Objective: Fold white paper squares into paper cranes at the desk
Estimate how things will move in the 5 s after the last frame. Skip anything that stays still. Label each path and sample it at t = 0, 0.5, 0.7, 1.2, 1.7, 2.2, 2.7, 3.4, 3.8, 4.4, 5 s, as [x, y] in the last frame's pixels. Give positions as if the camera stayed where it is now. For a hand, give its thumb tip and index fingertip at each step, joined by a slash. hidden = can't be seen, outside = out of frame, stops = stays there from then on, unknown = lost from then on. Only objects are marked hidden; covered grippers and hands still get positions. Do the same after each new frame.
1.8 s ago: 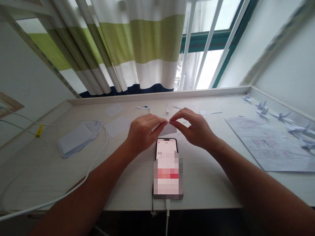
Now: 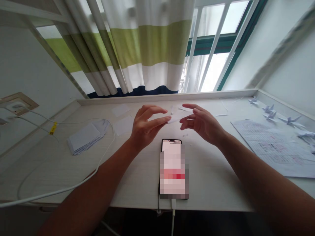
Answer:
white paper square: [177, 118] [178, 109] [178, 108] [178, 106] [183, 108] [183, 107] [175, 106] [175, 111] [172, 109] [175, 111] [176, 112]
left hand: [169, 121]/[172, 119] [166, 118]/[168, 116] [174, 123]/[174, 122] [170, 118]/[174, 122] [174, 124]/[174, 127] [173, 120]/[174, 126] [168, 115]/[170, 121] [177, 121]/[178, 124] [177, 122]/[179, 125] [178, 122]/[183, 128] [182, 123]/[186, 128]
right hand: [188, 111]/[182, 106] [183, 114]/[185, 104] [183, 114]/[186, 104] [180, 116]/[179, 110] [174, 123]/[172, 120] [176, 120]/[173, 120] [191, 108]/[187, 110] [183, 116]/[183, 120] [187, 112]/[182, 120] [193, 106]/[187, 117] [187, 112]/[184, 126]

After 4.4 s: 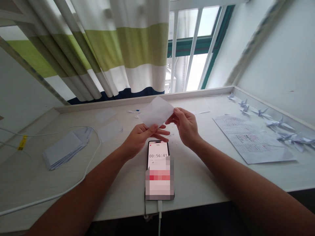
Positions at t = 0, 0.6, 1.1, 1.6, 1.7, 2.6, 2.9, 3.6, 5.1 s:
white paper square: [157, 113] [157, 113] [157, 113] [157, 109] [157, 109] [153, 108] [153, 107] [146, 109] [148, 110]
left hand: [160, 123]/[166, 129] [163, 124]/[168, 129] [164, 124]/[168, 131] [161, 125]/[159, 126] [162, 126]/[158, 122] [154, 117]/[154, 121] [154, 117]/[153, 119] [159, 123]/[159, 125] [161, 124]/[161, 126]
right hand: [172, 106]/[168, 118] [167, 112]/[166, 126] [174, 105]/[170, 121] [163, 115]/[163, 117] [163, 115]/[164, 118] [157, 124]/[157, 126] [157, 124]/[158, 128] [157, 123]/[160, 126] [160, 124]/[162, 129]

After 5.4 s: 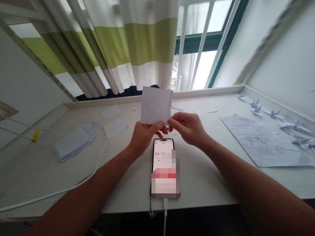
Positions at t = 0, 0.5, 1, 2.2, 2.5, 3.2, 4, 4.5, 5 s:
white paper square: [156, 106] [155, 106] [154, 107] [153, 112] [152, 112] [154, 113] [153, 118] stops
left hand: [166, 121]/[167, 124] [167, 121]/[164, 123] [167, 121]/[163, 124] [165, 125]/[160, 115] [165, 124]/[161, 116] [168, 127]/[163, 118] [166, 126]/[161, 117] stops

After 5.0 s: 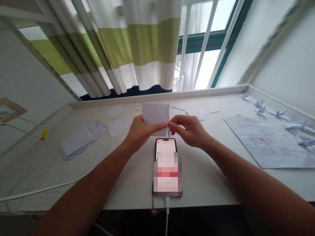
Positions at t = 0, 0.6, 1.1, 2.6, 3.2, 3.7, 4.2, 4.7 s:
white paper square: [156, 119] [156, 120] [157, 120] [157, 124] [158, 125] [157, 127] [157, 129] [158, 130]

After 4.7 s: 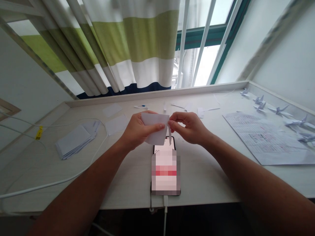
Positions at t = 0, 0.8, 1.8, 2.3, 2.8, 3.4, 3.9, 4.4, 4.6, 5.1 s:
white paper square: [156, 128] [156, 128] [156, 136] [158, 136] [161, 134] [159, 127] [167, 117] [164, 119] [165, 119] [164, 134]
thin white paper strip: [170, 133] [169, 132] [167, 131] [167, 127] [169, 122] hidden hidden hidden hidden hidden
left hand: [166, 126]/[160, 119] [166, 126]/[159, 120] [167, 123]/[165, 124] [168, 123]/[164, 124] [166, 119]/[164, 120] [159, 110]/[156, 111] [158, 110]/[152, 112] [161, 115]/[156, 112] [161, 113]/[156, 114] [165, 121]/[163, 121]
right hand: [168, 123]/[169, 128] [169, 124]/[171, 128] [165, 123]/[166, 128] [166, 122]/[167, 128] [169, 115]/[171, 121] [176, 105]/[177, 109] [169, 111]/[172, 113] [168, 113]/[169, 114] [169, 113]/[170, 114] [163, 122]/[164, 122]

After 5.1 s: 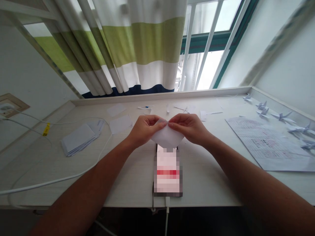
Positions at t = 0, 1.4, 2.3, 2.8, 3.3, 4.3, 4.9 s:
white paper square: [168, 136] [167, 117] [170, 119] [171, 117] [173, 122] [163, 109] [169, 118]
left hand: [169, 122]/[167, 123] [164, 114]/[158, 116] [167, 116]/[163, 120] [167, 119]/[164, 115] [167, 120]/[166, 119] [161, 115]/[160, 115] [169, 122]/[169, 119]
right hand: [168, 124]/[168, 124] [174, 115]/[174, 114] [174, 114]/[176, 110] [174, 117]/[171, 112] [176, 117]/[175, 115] [174, 121]/[167, 110] [171, 118]/[172, 117]

